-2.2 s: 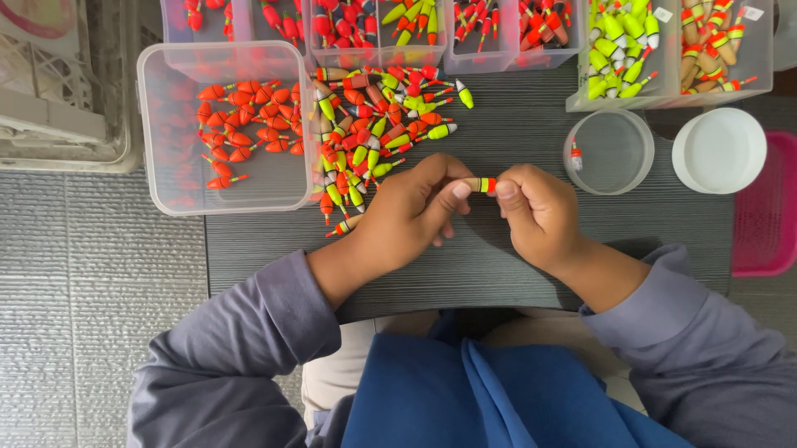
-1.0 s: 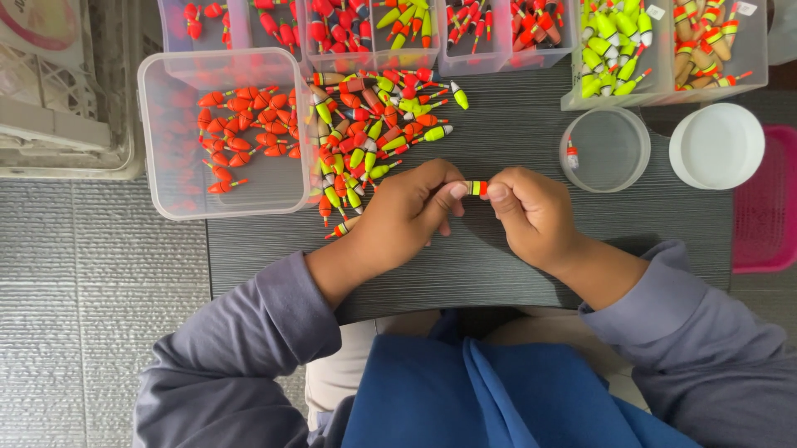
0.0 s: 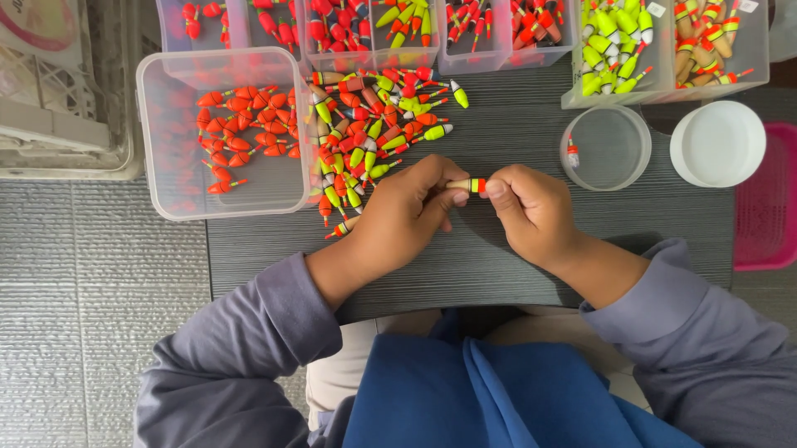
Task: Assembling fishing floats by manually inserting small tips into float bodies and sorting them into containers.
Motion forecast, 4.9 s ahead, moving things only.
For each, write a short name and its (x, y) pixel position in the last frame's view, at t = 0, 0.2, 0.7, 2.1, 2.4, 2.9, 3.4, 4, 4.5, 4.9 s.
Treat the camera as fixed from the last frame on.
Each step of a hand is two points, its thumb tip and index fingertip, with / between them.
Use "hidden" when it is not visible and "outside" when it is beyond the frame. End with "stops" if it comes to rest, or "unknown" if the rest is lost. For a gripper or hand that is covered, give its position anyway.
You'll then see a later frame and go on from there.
tan float with orange and yellow bands: (468, 185) (468, 187) (505, 163) hidden hidden hidden hidden hidden hidden hidden
yellow float with white end: (437, 131) (437, 131) (437, 131) (442, 147) (446, 156) (440, 154) (441, 152) (443, 155) (446, 162) (453, 167)
left hand: (464, 190)/(465, 182) (465, 191)/(467, 184) (465, 200)/(452, 146) (437, 164)/(428, 126) (427, 157)/(439, 167) (420, 154)/(433, 173) (423, 156)/(436, 177) (424, 157)/(435, 181) (428, 158)/(435, 185) (436, 161)/(439, 187)
right hand: (497, 177)/(485, 195) (500, 177)/(486, 200) (535, 159)/(522, 183) (449, 148)/(444, 137) (456, 161)/(456, 145) (450, 158)/(447, 137) (451, 159)/(449, 131) (450, 160)/(448, 139) (452, 170)/(448, 147) (453, 175)/(450, 153)

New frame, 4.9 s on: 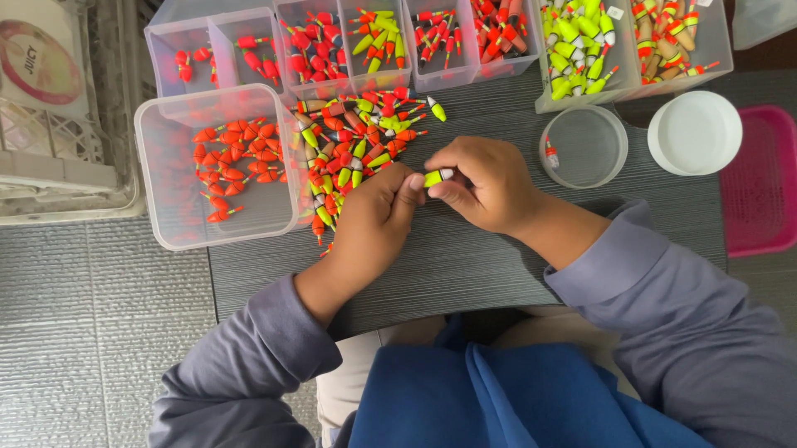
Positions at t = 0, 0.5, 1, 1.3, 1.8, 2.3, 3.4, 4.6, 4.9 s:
yellow float with white end: (436, 178) (425, 179) (430, 179) (421, 174) (421, 178) (420, 182) hidden hidden hidden
small orange float: (407, 134) (407, 134) (407, 134) (407, 134) (407, 134) (407, 134) (407, 134) (421, 168) (421, 175)
left hand: (416, 174)/(422, 198) (404, 170)/(413, 194) (413, 175)/(418, 201) (400, 163)/(410, 194) (397, 162)/(409, 191) (398, 165)/(409, 196) (469, 268)/(455, 267) (412, 167)/(429, 191) (408, 164)/(431, 199)
right hand: (431, 186)/(428, 166) (430, 182)/(429, 176) (435, 176)/(428, 166) (425, 178)/(421, 159) (422, 186)/(423, 168) (419, 189)/(418, 169) (452, 135)/(453, 111) (428, 155)/(433, 170) (426, 164)/(433, 180)

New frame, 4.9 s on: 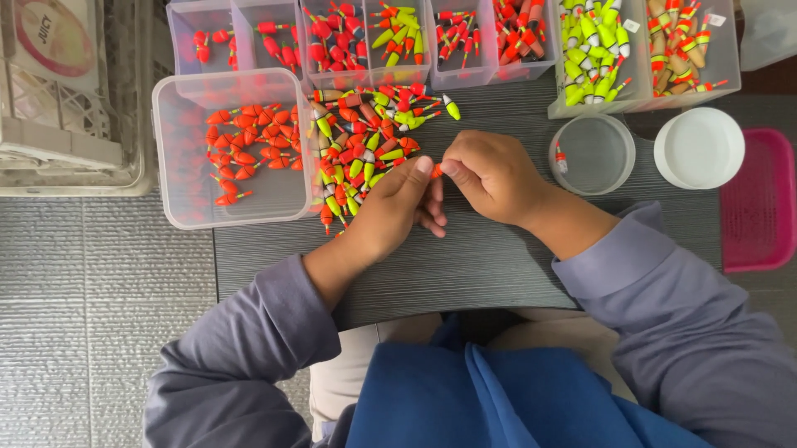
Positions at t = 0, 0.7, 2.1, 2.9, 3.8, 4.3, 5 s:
small orange float: (436, 171) (440, 171) (447, 177) (453, 195) hidden hidden hidden
slim yellow float with white end: hidden hidden hidden hidden hidden (416, 154) (436, 187)
left hand: (425, 159)/(444, 196) (428, 161)/(447, 193) (447, 176)/(442, 181) (446, 196)/(457, 196) (276, 137)/(248, 129) (449, 217)/(440, 206) (422, 181)/(427, 204)
right hand: (445, 159)/(449, 176) (449, 156)/(460, 174) (457, 162)/(473, 186) (455, 196)/(465, 200) (437, 141)/(434, 112) (436, 151)/(435, 146) (447, 183)/(445, 180)

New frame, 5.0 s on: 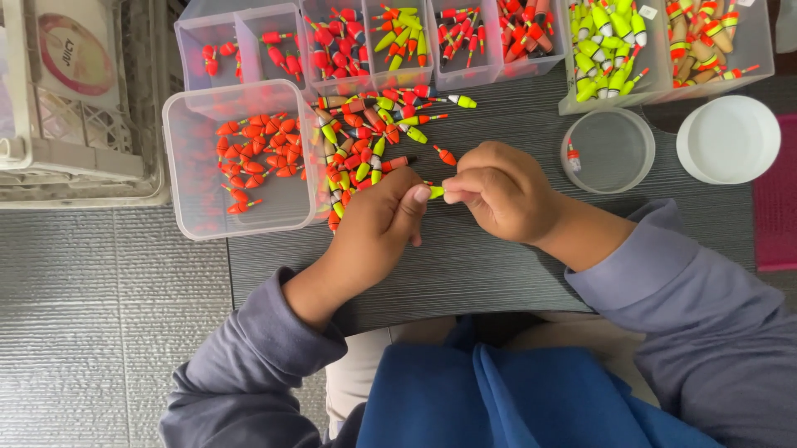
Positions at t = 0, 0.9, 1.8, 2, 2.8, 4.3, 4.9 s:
orange float with thin tip: (446, 156) (446, 156) (446, 156) (446, 156) (446, 156) (446, 156) (455, 116)
left hand: (420, 186)/(427, 209) (430, 189)/(424, 191) (426, 193)/(432, 205) (431, 196)/(427, 189) (428, 198)/(422, 187) (427, 194)/(419, 173) (470, 292)/(467, 282)
right hand: (445, 189)/(444, 185) (446, 188)/(454, 187) (447, 192)/(452, 191) (446, 187)/(451, 187) (450, 180)/(457, 185) outside/(671, 21) (470, 127)/(470, 114)

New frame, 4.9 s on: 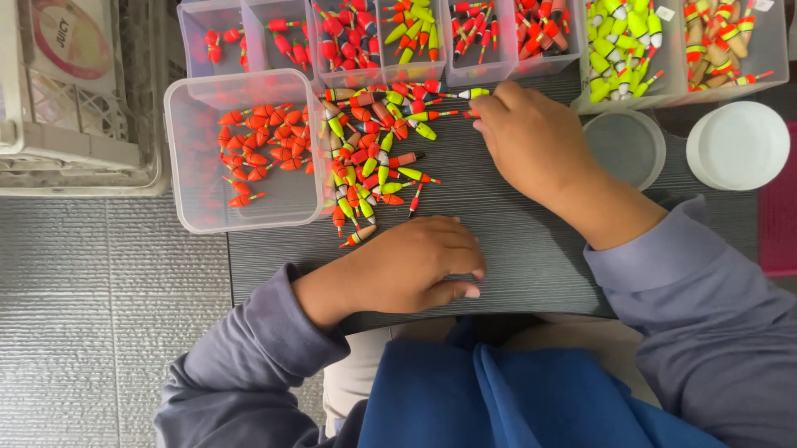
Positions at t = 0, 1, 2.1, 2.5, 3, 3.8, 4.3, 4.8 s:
orange float with thin tip: (472, 113) (445, 196) stops
left hand: (482, 294)/(478, 283) (447, 202)/(446, 191) (453, 202)/(447, 193) (446, 196)/(448, 197) (452, 199)/(454, 186) (446, 203)/(447, 193) stops
right hand: (482, 125)/(482, 112) (454, 177)/(468, 198) (461, 179)/(476, 206) (460, 181)/(475, 208) (461, 182)/(472, 206) (463, 178)/(475, 204) (460, 184)/(473, 207) (457, 187)/(469, 208)

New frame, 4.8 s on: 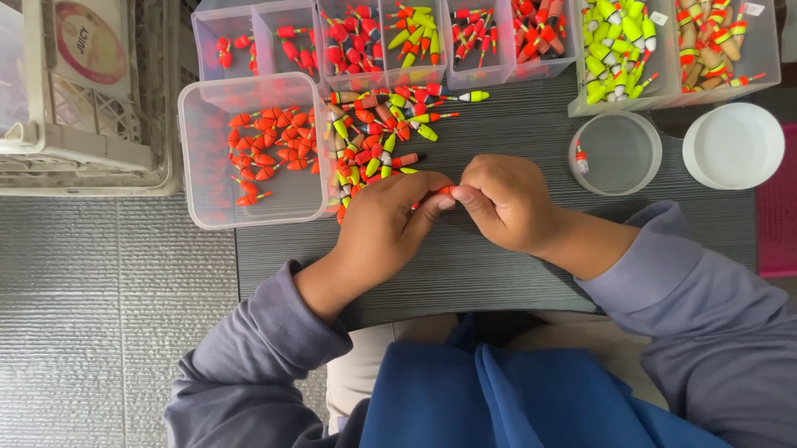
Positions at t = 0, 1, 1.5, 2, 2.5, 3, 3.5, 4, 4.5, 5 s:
orange float with thin tip: (446, 190) (444, 191) (288, 153) (293, 166) (298, 180) (304, 197) stops
yellow float with orange end: hidden hidden (418, 176) (421, 173) (418, 176) (440, 185) stops
left hand: (447, 198)/(451, 185) (439, 194)/(445, 179) (296, 165)/(280, 147) (410, 164)/(395, 133) (338, 150)/(342, 119) (425, 187)/(437, 205) (435, 194)/(441, 187) stops
right hand: (456, 183)/(468, 203) (458, 171)/(468, 199) (437, 190)/(441, 164) (442, 174)/(445, 170) (443, 177)/(444, 170) (459, 180)/(455, 181) (468, 170)/(466, 186) stops

